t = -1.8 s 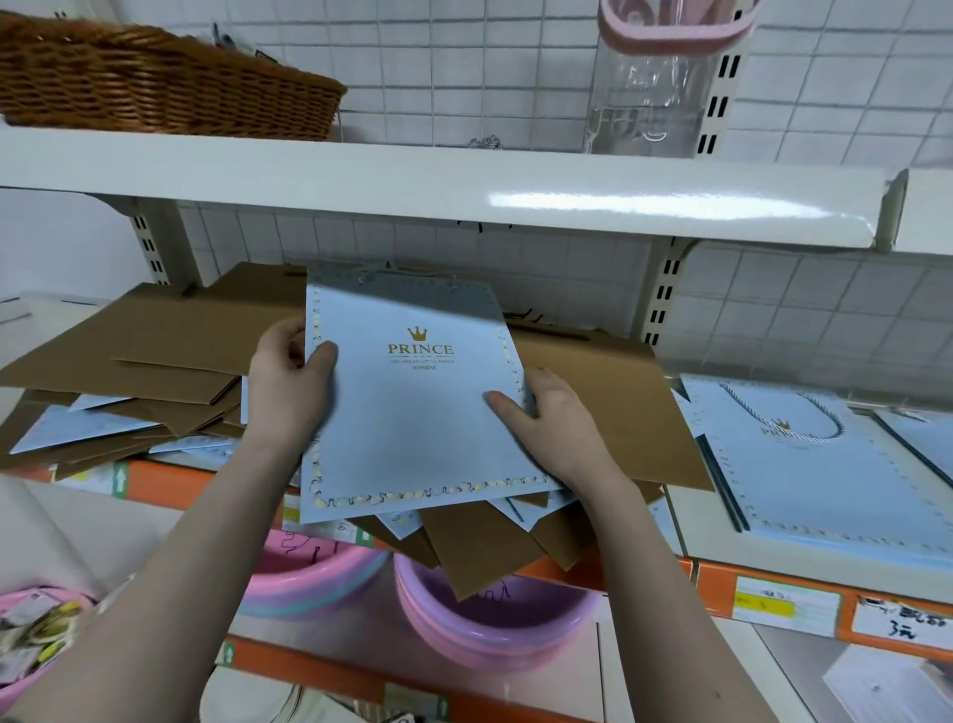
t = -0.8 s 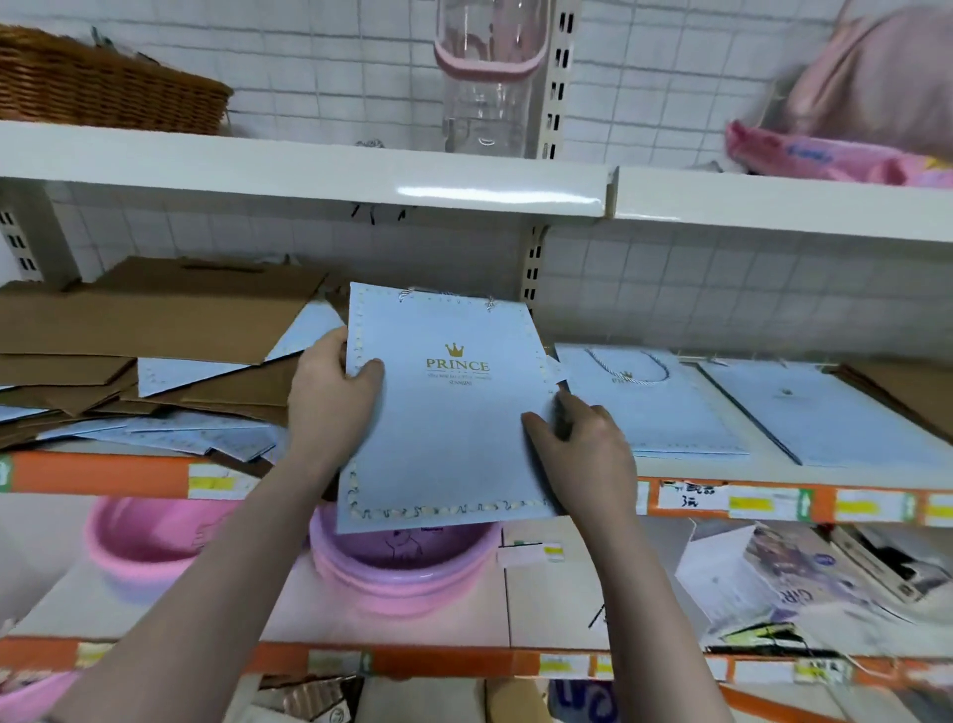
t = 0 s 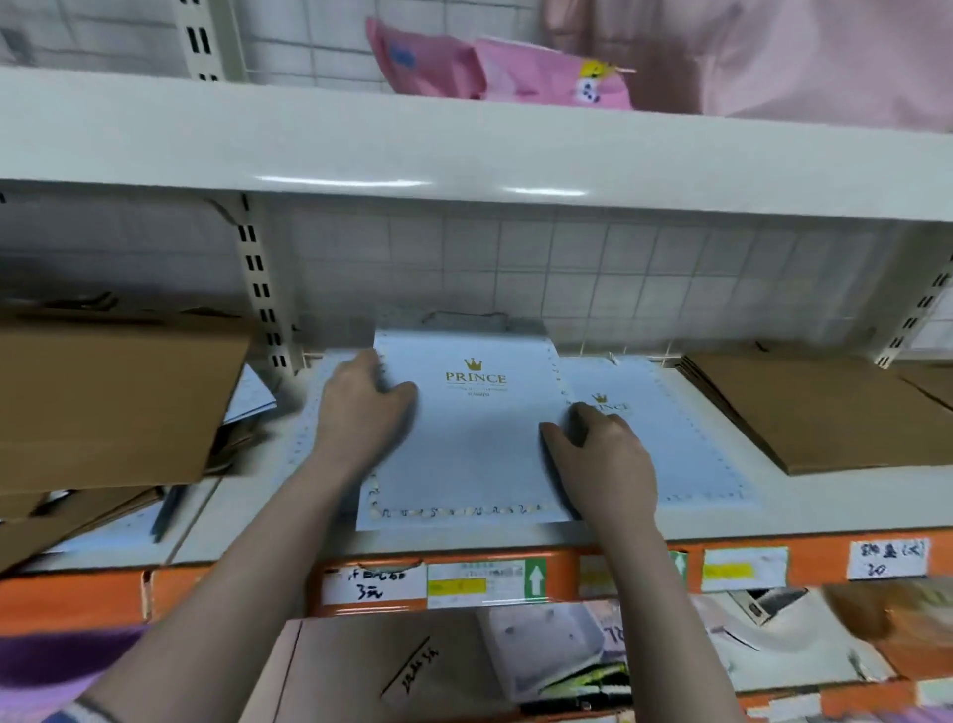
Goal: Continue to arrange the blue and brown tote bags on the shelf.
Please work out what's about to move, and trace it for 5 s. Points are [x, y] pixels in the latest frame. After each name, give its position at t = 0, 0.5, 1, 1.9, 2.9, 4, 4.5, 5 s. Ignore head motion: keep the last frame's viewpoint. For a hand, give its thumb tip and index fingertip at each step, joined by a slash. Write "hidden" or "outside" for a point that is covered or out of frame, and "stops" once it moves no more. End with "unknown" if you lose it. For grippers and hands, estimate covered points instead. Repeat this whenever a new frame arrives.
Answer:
light blue PRINCE paper bag: [469, 417] [599, 405] [623, 429] [620, 418] stops
left hand: [399, 382]/[374, 388] [538, 387]/[522, 388] [572, 411]/[554, 419] [489, 393]/[459, 351] outside outside outside outside
right hand: [552, 417]/[571, 433] [670, 403]/[684, 408] [691, 433]/[704, 436] [599, 433]/[622, 427] outside/[29, 386] outside outside outside

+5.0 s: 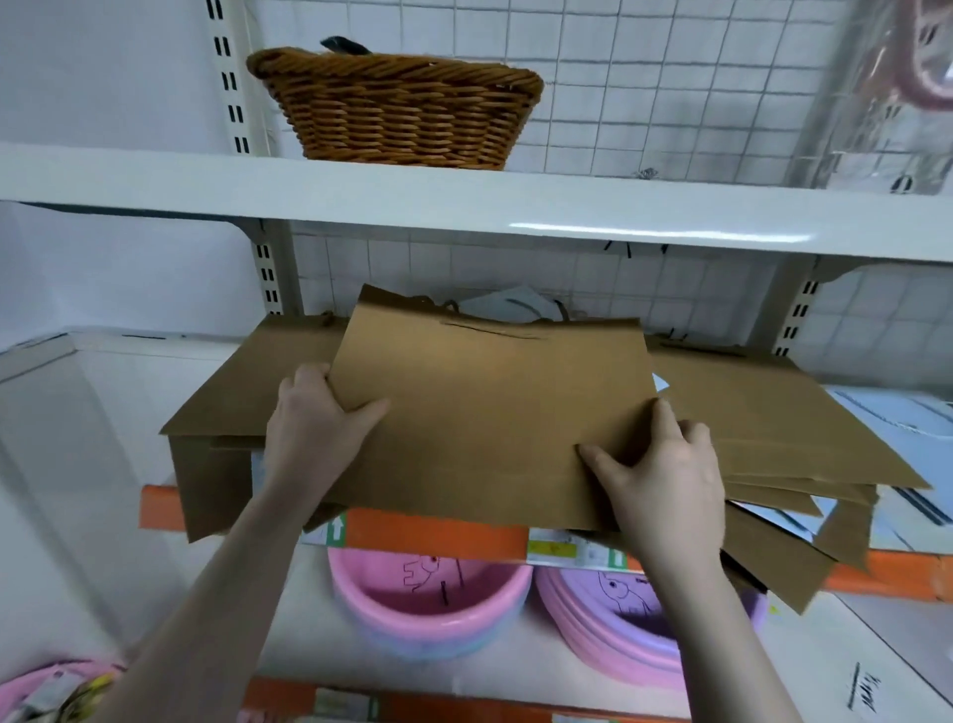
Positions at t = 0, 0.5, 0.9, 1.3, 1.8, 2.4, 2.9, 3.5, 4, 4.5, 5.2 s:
brown paper bag: [488, 417] [765, 487] outside outside outside outside outside outside outside outside outside
left hand: [388, 396]/[331, 366] [697, 465]/[605, 394] outside outside outside outside outside outside outside outside outside
right hand: [583, 444]/[648, 404] outside outside outside outside outside outside outside outside outside outside

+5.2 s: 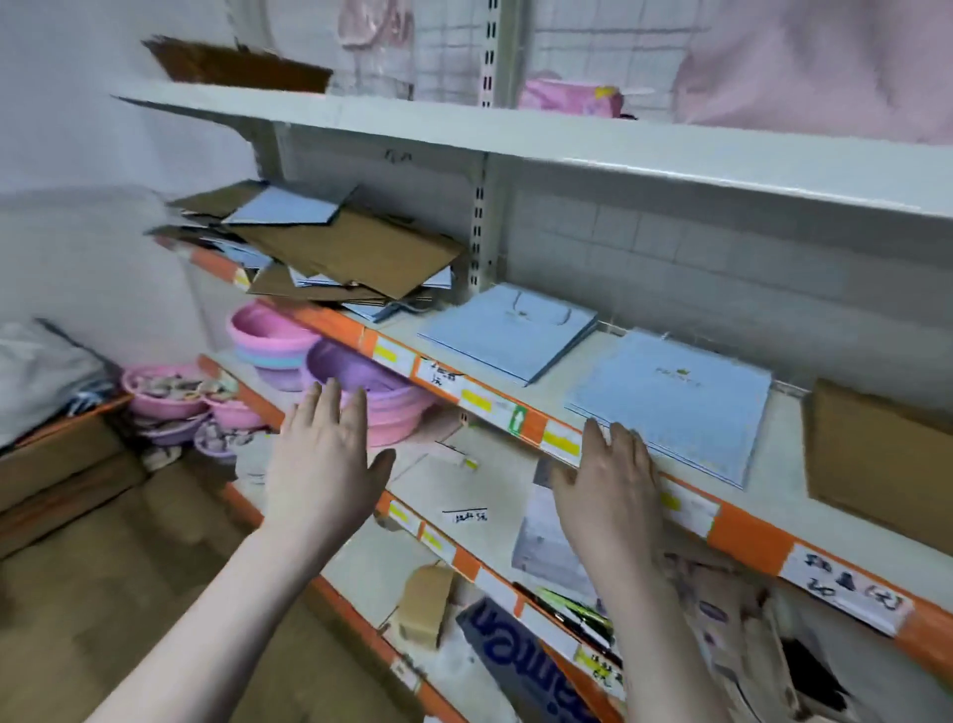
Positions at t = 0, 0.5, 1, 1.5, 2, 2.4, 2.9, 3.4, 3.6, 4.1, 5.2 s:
light blue PRINCE bag with rope handle: [286, 206] [286, 206] [286, 206] [286, 206] [287, 207] [291, 207] [326, 232] [371, 285] [382, 328] [448, 392] [653, 410]
left hand: [374, 488]/[344, 421] [240, 360]/[204, 315] [225, 235]/[196, 203] [250, 193]/[237, 175] [273, 198]/[263, 189] [261, 189]/[252, 176] [299, 207]/[278, 203] [345, 243]/[320, 233] [352, 285]/[334, 272] [411, 343]/[389, 325] [634, 366]/[611, 361]
right hand: [556, 451]/[592, 411] [388, 350]/[414, 322] [321, 229]/[343, 207] [298, 204]/[325, 194] [286, 209]/[321, 200] [294, 207]/[337, 199] [331, 221]/[370, 209] [376, 281]/[425, 271] [377, 329]/[410, 334] [433, 402]/[475, 408] [711, 412]/[741, 416]

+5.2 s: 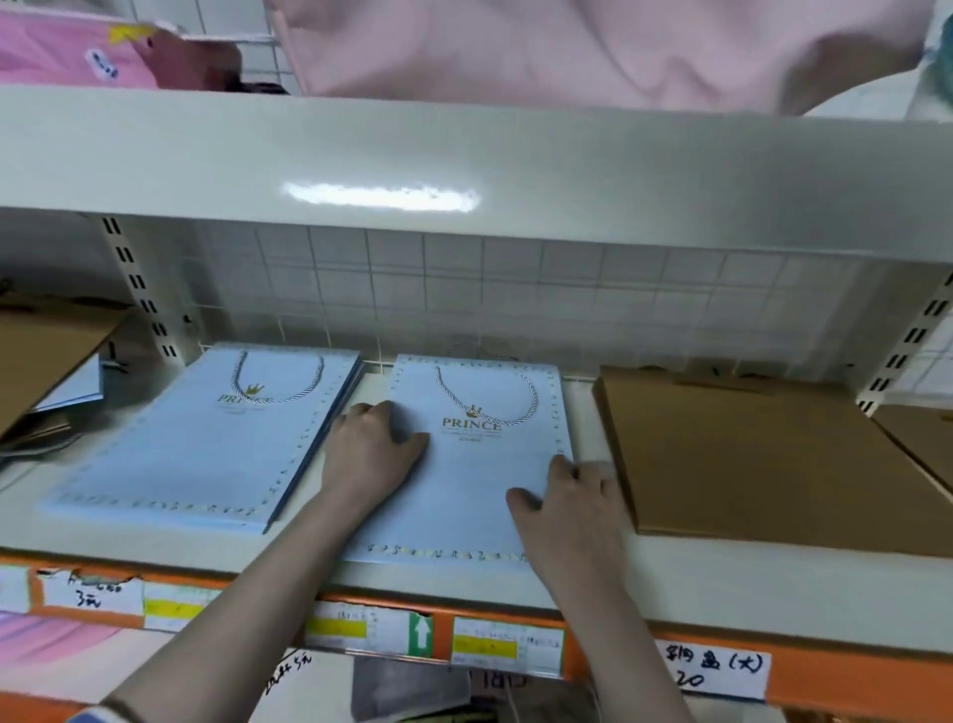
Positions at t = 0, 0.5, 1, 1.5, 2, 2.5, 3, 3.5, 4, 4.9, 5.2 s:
light blue PRINCE bag with rope handle: [465, 455] [473, 450] [484, 409] stops
brown paper bag: [37, 350] [37, 350] [37, 350] [37, 350] [37, 350] [37, 350] [37, 350] [36, 391] [33, 377] outside outside
left hand: [421, 429]/[393, 427] [422, 421]/[400, 423] [394, 431]/[355, 393] [28, 562]/outside outside outside outside outside outside outside outside
right hand: [523, 473]/[554, 456] [516, 456]/[547, 447] [509, 467]/[543, 442] [279, 516]/[333, 442] outside outside outside outside/[33, 397] outside/[9, 387] outside/[0, 364] outside

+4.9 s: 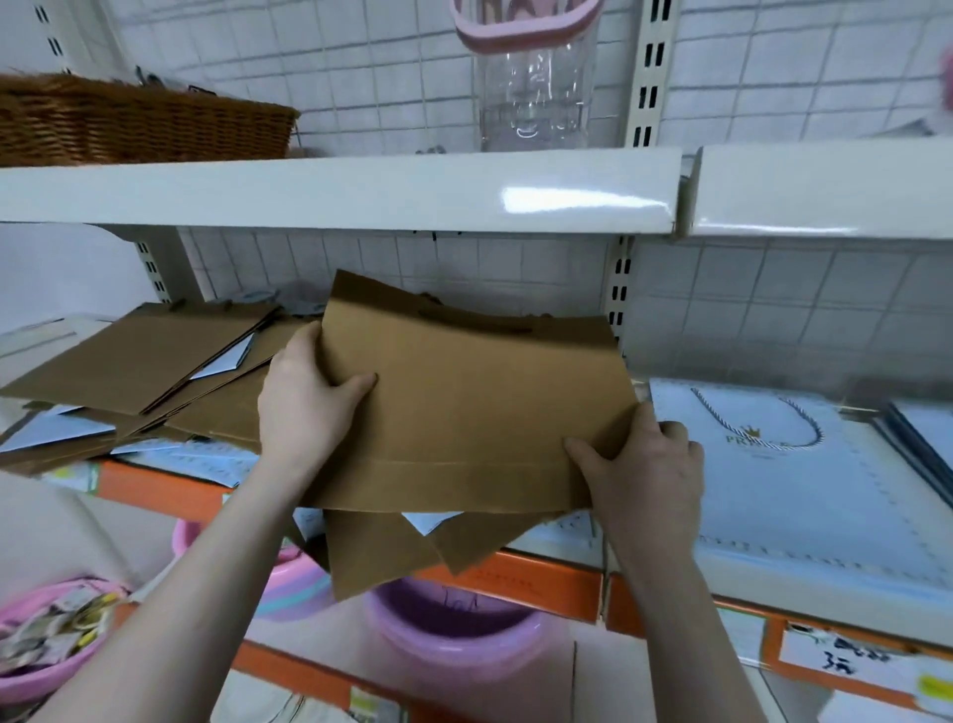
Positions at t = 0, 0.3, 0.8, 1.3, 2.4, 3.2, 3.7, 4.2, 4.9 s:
brown paper bag: [474, 410] [471, 451] [633, 612] outside outside outside outside outside outside
left hand: [370, 367]/[318, 316] [347, 412]/[291, 353] [486, 546]/[407, 453] outside outside outside outside outside outside
right hand: [571, 430]/[634, 401] [599, 504]/[690, 467] outside outside outside outside outside outside outside

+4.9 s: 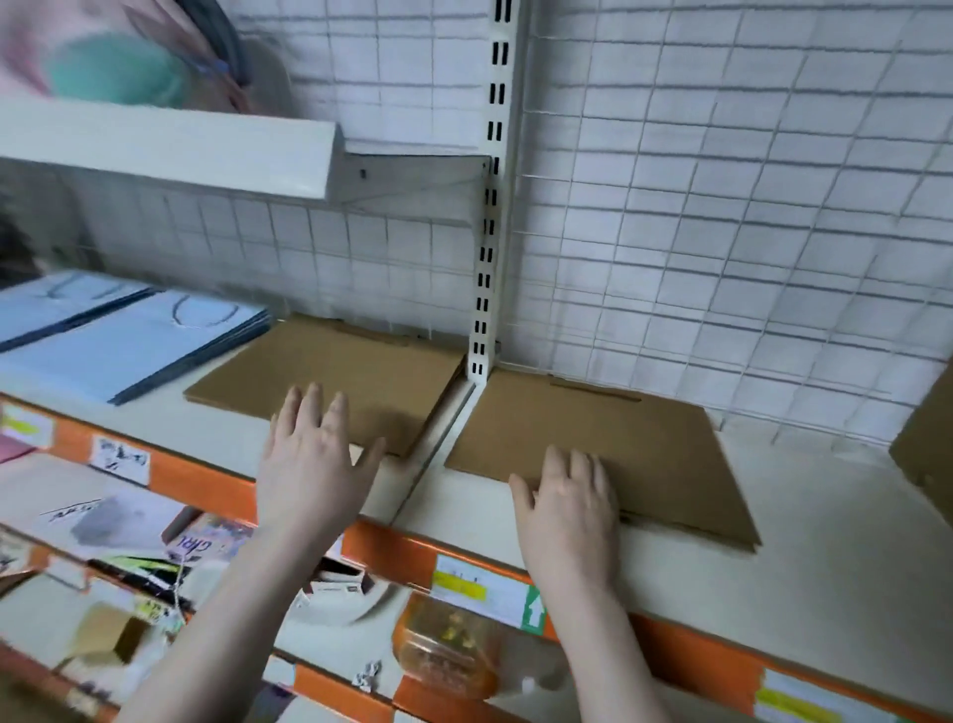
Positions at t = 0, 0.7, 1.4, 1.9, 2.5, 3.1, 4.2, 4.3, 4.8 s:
left hand: [383, 427]/[338, 377] outside outside outside outside outside outside outside outside
right hand: [507, 506]/[545, 482] outside outside outside outside outside outside outside outside

